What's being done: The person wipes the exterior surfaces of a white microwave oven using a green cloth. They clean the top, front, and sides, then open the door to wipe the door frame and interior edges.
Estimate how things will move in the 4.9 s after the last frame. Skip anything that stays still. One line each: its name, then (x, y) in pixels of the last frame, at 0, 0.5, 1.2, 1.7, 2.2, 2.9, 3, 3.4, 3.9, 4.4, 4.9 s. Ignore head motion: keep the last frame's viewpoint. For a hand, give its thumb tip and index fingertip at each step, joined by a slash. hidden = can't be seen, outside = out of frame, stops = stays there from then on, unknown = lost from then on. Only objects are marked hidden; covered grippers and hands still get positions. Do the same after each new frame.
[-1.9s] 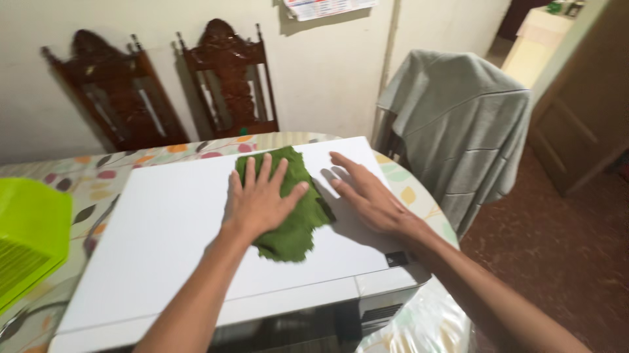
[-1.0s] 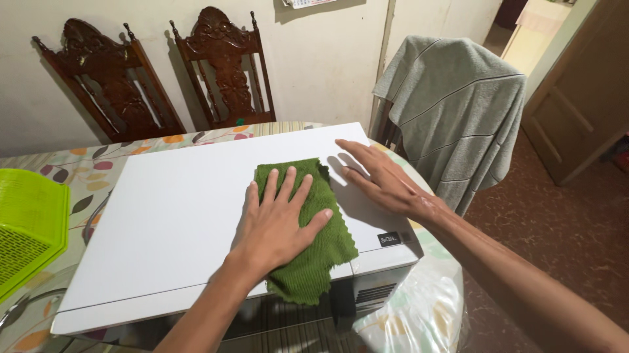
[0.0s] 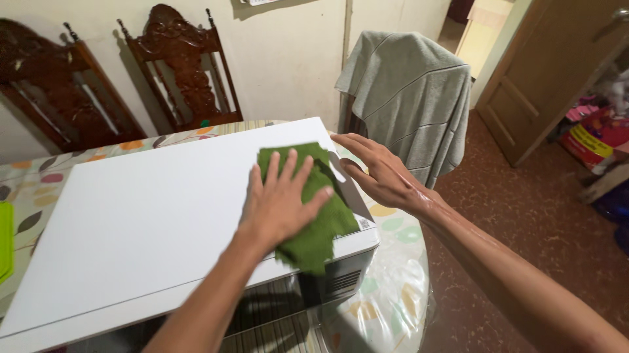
green cleaning cloth: (308, 206) (333, 229) (325, 159) (298, 159) (210, 180) (108, 206) (101, 217) (65, 294) (121, 302) (268, 253) (224, 278)
left hand: (328, 191)/(307, 157) (370, 220)/(341, 176) (343, 152)/(325, 119) (313, 141)/(293, 121) (223, 158)/(199, 140) (97, 186)/(69, 177) (88, 198)/(65, 197) (31, 269)/(27, 279) (142, 283)/(113, 255) (290, 243)/(256, 206) (241, 267)/(216, 220)
right hand: (343, 165)/(336, 135) (354, 154)/(351, 124) (361, 150)/(360, 125) (330, 147)/(327, 119) (257, 169)/(258, 138) (192, 208)/(199, 170) (184, 213)/(190, 172) (164, 231)/(164, 188) (208, 220)/(200, 177) (269, 202)/(260, 158) (189, 237)/(187, 187)

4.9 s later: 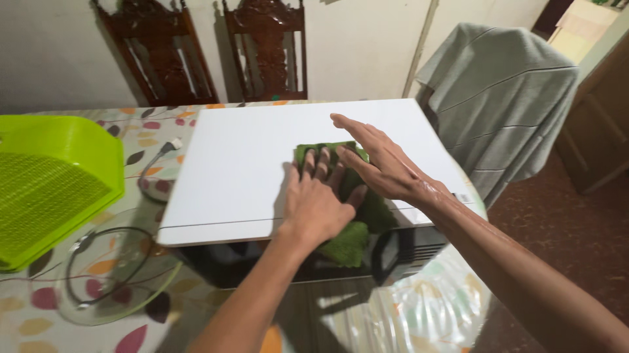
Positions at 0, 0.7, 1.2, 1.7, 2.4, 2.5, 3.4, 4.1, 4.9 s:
green cleaning cloth: (341, 201) (230, 199) (350, 188) (399, 177) (400, 176) (413, 169) (381, 194) (430, 208) (435, 161)
left hand: (360, 192)/(338, 155) (248, 187)/(227, 155) (353, 152)/(340, 122) (365, 132)/(346, 115) (280, 158)/(270, 139) (259, 157)/(249, 138) (246, 161)/(241, 143) (331, 187)/(320, 158) (432, 170)/(412, 139)
right hand: (340, 152)/(336, 117) (267, 163)/(269, 129) (358, 144)/(350, 120) (363, 165)/(352, 126) (380, 185)/(366, 152) (391, 165)/(383, 135) (366, 191)/(364, 168) (419, 200)/(421, 174) (436, 132)/(425, 117)

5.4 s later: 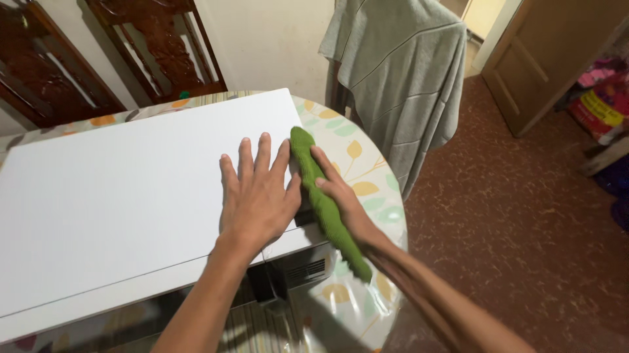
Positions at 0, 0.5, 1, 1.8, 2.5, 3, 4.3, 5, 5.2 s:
green cleaning cloth: (325, 203) (305, 151) (319, 169) (302, 120) (312, 146) (305, 124) (322, 158) (320, 159) (341, 190)
left hand: (296, 179)/(284, 138) (300, 168)/(279, 138) (302, 166)/(274, 149) (308, 170)/(266, 160) (330, 171)/(296, 172) (336, 173)/(306, 168) (335, 177)/(318, 170) (339, 180)/(319, 171) (348, 181)/(317, 170)
right hand: (321, 186)/(313, 152) (307, 133)/(290, 109) (320, 150)/(305, 124) (301, 101)/(287, 80) (303, 145)/(284, 124) (300, 110)/(292, 87) (311, 127)/(307, 110) (304, 141)/(306, 111) (331, 211)/(322, 163)

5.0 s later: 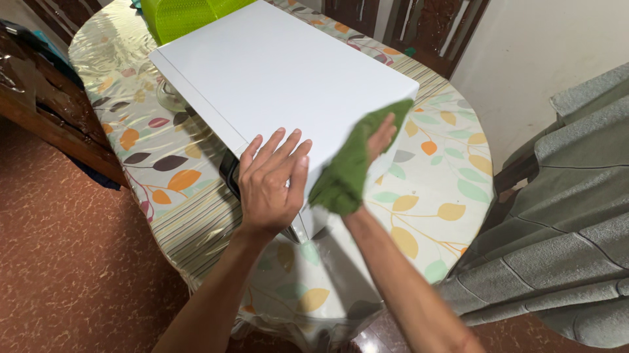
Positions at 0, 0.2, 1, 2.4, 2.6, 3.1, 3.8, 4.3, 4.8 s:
green cleaning cloth: (356, 159) (320, 184) (344, 192) (348, 152) (330, 203) (323, 185) (320, 198) (355, 156) (400, 123)
right hand: (355, 130)/(393, 115) (299, 188)/(325, 147) (339, 199)/(365, 156) (339, 177)/(349, 130) (325, 211)/(349, 169) (304, 209)/(322, 166) (312, 206)/(332, 163) (341, 164)/(362, 122) (395, 111)/(422, 85)

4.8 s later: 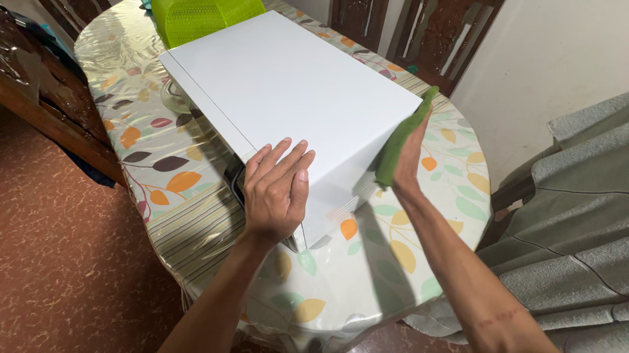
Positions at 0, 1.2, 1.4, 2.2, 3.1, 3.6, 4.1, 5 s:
green cleaning cloth: (404, 136) (328, 175) (331, 197) (331, 194) (266, 192) (267, 178) (241, 150) (191, 78)
left hand: (299, 171)/(310, 154) (301, 173)/(308, 154) (305, 174)/(307, 151) (312, 181)/(291, 129) (248, 168)/(240, 149) (260, 173)/(257, 147) (240, 129)/(239, 116) (184, 64)/(199, 53)
right hand: (400, 125)/(426, 101) (310, 195)/(328, 151) (323, 208)/(348, 169) (328, 203)/(348, 164) (245, 171)/(230, 130) (274, 113)/(274, 80) (266, 126)/(277, 97) (259, 89)/(280, 64)

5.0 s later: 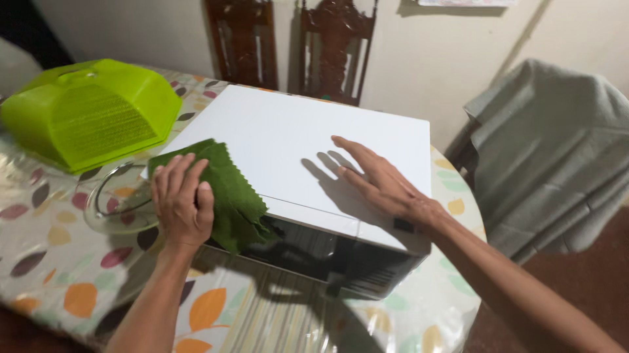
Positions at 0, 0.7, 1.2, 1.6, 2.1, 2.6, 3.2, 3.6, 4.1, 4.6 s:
green cleaning cloth: (211, 192) (211, 196) (208, 202) (195, 210) (197, 194) (235, 196) (230, 196) (299, 214) (305, 207) (284, 193)
left hand: (203, 182)/(204, 161) (203, 184)/(150, 185) (200, 197)/(170, 195) (178, 203)/(156, 206) (215, 178)/(160, 180) (275, 219)/(239, 177) (253, 229)/(243, 172) (328, 250)/(316, 193) (320, 166)/(305, 171) (272, 155)/(276, 148)
right hand: (341, 171)/(334, 140) (325, 177)/(334, 142) (330, 179)/(341, 142) (333, 176)/(344, 140) (330, 175)/(343, 139) (331, 174)/(345, 139) (330, 178)/(342, 143) (332, 170)/(340, 138) (313, 171)/(319, 132) (275, 164)/(290, 139)

